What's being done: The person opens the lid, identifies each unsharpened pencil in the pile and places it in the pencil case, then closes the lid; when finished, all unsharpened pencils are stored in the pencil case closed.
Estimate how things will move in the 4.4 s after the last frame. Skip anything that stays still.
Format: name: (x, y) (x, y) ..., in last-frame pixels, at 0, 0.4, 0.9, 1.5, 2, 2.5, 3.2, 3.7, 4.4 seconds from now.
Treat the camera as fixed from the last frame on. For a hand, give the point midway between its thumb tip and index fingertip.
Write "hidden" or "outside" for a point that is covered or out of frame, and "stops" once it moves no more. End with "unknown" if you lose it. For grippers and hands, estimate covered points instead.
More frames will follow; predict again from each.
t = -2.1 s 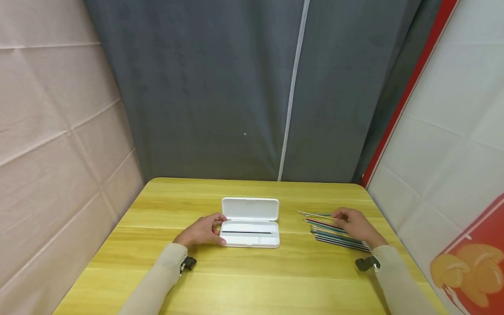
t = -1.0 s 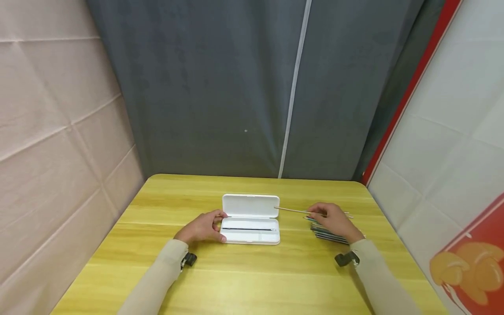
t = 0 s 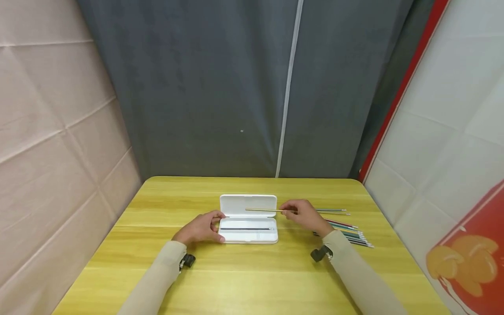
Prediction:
yellow pencil: (271, 210) (259, 214) (251, 217) (249, 222) (247, 225) stops
right hand: (281, 213) (269, 217) (259, 219) (257, 223) (255, 227) (255, 227) (256, 226) (266, 221) (286, 212)

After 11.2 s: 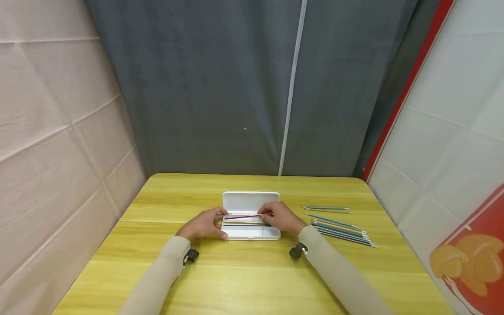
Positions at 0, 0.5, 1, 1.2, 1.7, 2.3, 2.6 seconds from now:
right hand: (259, 218) (258, 221) (258, 222) (258, 222) (262, 222) (272, 218) (278, 218)

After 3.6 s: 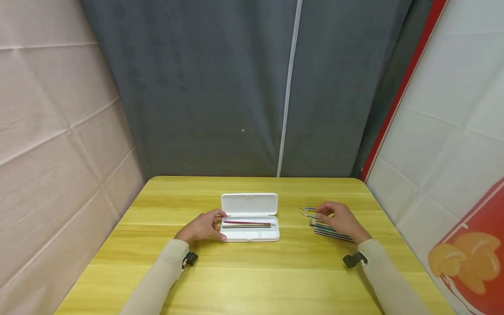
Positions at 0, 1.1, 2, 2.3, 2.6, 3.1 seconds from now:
right hand: (317, 215) (344, 228) (352, 234) stops

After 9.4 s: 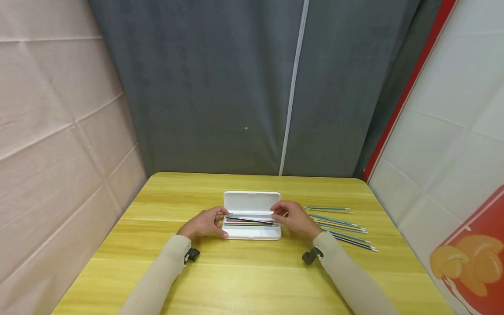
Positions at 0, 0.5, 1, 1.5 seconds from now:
right hand: (271, 216) (281, 215) (293, 216) (309, 218)

